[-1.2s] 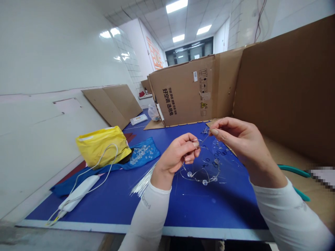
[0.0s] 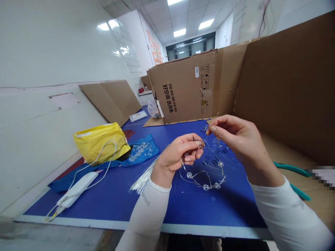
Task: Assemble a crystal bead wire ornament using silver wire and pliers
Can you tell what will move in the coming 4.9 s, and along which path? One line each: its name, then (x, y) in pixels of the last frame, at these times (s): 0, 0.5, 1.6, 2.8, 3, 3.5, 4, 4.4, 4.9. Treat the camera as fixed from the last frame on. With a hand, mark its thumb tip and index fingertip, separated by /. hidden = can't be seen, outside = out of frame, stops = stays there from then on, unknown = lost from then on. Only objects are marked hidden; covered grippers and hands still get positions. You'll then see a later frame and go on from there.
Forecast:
silver wire ornament with crystal beads: (203, 166) (204, 174) (204, 165) (204, 170) (203, 168) (200, 164) (199, 168) (199, 171) (199, 167)
left hand: (204, 143)/(201, 145) (206, 147)/(203, 149) (207, 144)/(203, 146) (208, 146)/(203, 150) (208, 144)/(203, 148) (209, 146)/(205, 146) (207, 146)/(203, 149) (210, 149)/(205, 152) (207, 146)/(204, 148)

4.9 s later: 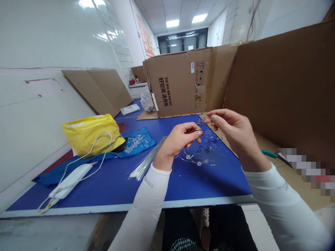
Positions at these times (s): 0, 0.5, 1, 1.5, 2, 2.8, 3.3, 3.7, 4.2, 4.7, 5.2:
green-handled needle-nose pliers: (267, 153) (252, 153) (252, 151) (239, 156) (235, 153) stops
left hand: (204, 132)/(201, 135) (201, 131)/(200, 134) (202, 132)/(199, 137) (208, 134)/(203, 137) (207, 134)/(204, 138) (208, 136)/(206, 140) stops
right hand: (209, 118)/(208, 117) (250, 160)/(252, 153) (249, 154)/(251, 153) (238, 163)/(232, 148) (238, 160)/(233, 145) (237, 159)/(234, 146) (238, 159)/(235, 147) (238, 159)/(234, 147) (238, 160)/(234, 147) (238, 160)/(234, 146) (238, 159)/(231, 147)

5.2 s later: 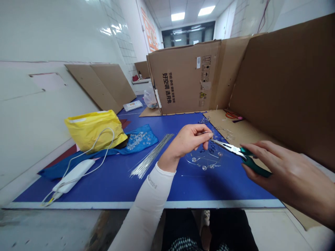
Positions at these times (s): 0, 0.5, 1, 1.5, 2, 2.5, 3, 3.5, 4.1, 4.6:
green-handled needle-nose pliers: (244, 154) (244, 154) (245, 153) (244, 154) (257, 155) (245, 155) (246, 155) (247, 156) (250, 159) (250, 160)
left hand: (215, 135)/(212, 139) (216, 136)/(214, 140) (214, 139)/(215, 144) (214, 142)/(214, 147) (217, 136)/(212, 139) (219, 135)/(211, 137) (219, 135)/(211, 138) (220, 135)/(212, 135) (219, 137)/(214, 137) (221, 138)/(217, 139)
right hand: (247, 162)/(240, 149) (246, 162)/(240, 149) (246, 161)/(237, 147) (245, 160)/(236, 152) (256, 164)/(246, 150) (245, 161)/(236, 150) (247, 161)/(237, 150) (247, 163)/(239, 153) (252, 166)/(238, 155) (250, 168)/(240, 156)

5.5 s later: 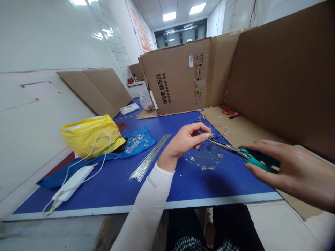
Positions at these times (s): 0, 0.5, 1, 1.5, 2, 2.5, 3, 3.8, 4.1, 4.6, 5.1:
silver wire ornament with crystal beads: (204, 153) (204, 153) (203, 155) (207, 157) (206, 155) (206, 157) stops
green-handled needle-nose pliers: (245, 155) (247, 155) (247, 155) (247, 155) (248, 154) (247, 157) (249, 159) (252, 159) stops
left hand: (214, 135)/(211, 136) (215, 135)/(212, 135) (215, 134)/(213, 135) (216, 134)/(214, 135) (217, 136)/(215, 137) (218, 137)/(214, 138) (217, 139)/(213, 138) (214, 134)/(212, 140) (213, 134)/(214, 140) (213, 143)/(212, 138) (219, 138)/(217, 138)

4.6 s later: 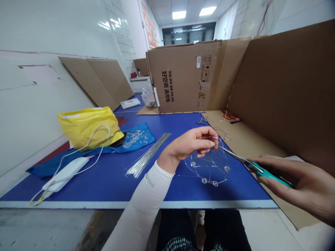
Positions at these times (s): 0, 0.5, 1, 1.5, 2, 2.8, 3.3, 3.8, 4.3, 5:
green-handled needle-nose pliers: (255, 167) (255, 167) (256, 166) (248, 158) (261, 164) (261, 164) (261, 164) (253, 161) (256, 158) (252, 162)
left hand: (217, 146)/(216, 141) (224, 141)/(221, 141) (224, 141)/(218, 142) (226, 142)/(219, 144) (226, 144)/(219, 146) (227, 140)/(219, 142) (227, 141)/(219, 142) (224, 139)/(218, 142) stops
right hand: (257, 179)/(245, 158) (258, 179)/(244, 158) (257, 175)/(247, 159) (244, 160)/(249, 161) (224, 133)/(221, 130) (220, 121)/(227, 134) (227, 120)/(222, 129) (259, 169)/(260, 169) (255, 159)/(252, 162) (251, 173)/(244, 157)

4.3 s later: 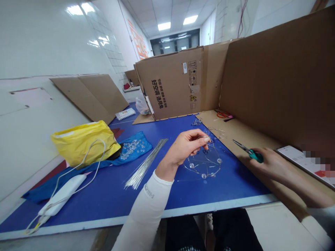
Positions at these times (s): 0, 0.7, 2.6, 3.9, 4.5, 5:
green-handled needle-nose pliers: (252, 153) (245, 158) (250, 159) hidden (249, 164) (248, 164)
left hand: (213, 139)/(209, 142) (214, 139)/(211, 141) (214, 139)/(214, 141) (216, 145)/(217, 146) stops
right hand: (250, 154)/(249, 157) (244, 169)/(237, 154) (251, 171)/(244, 157) unknown

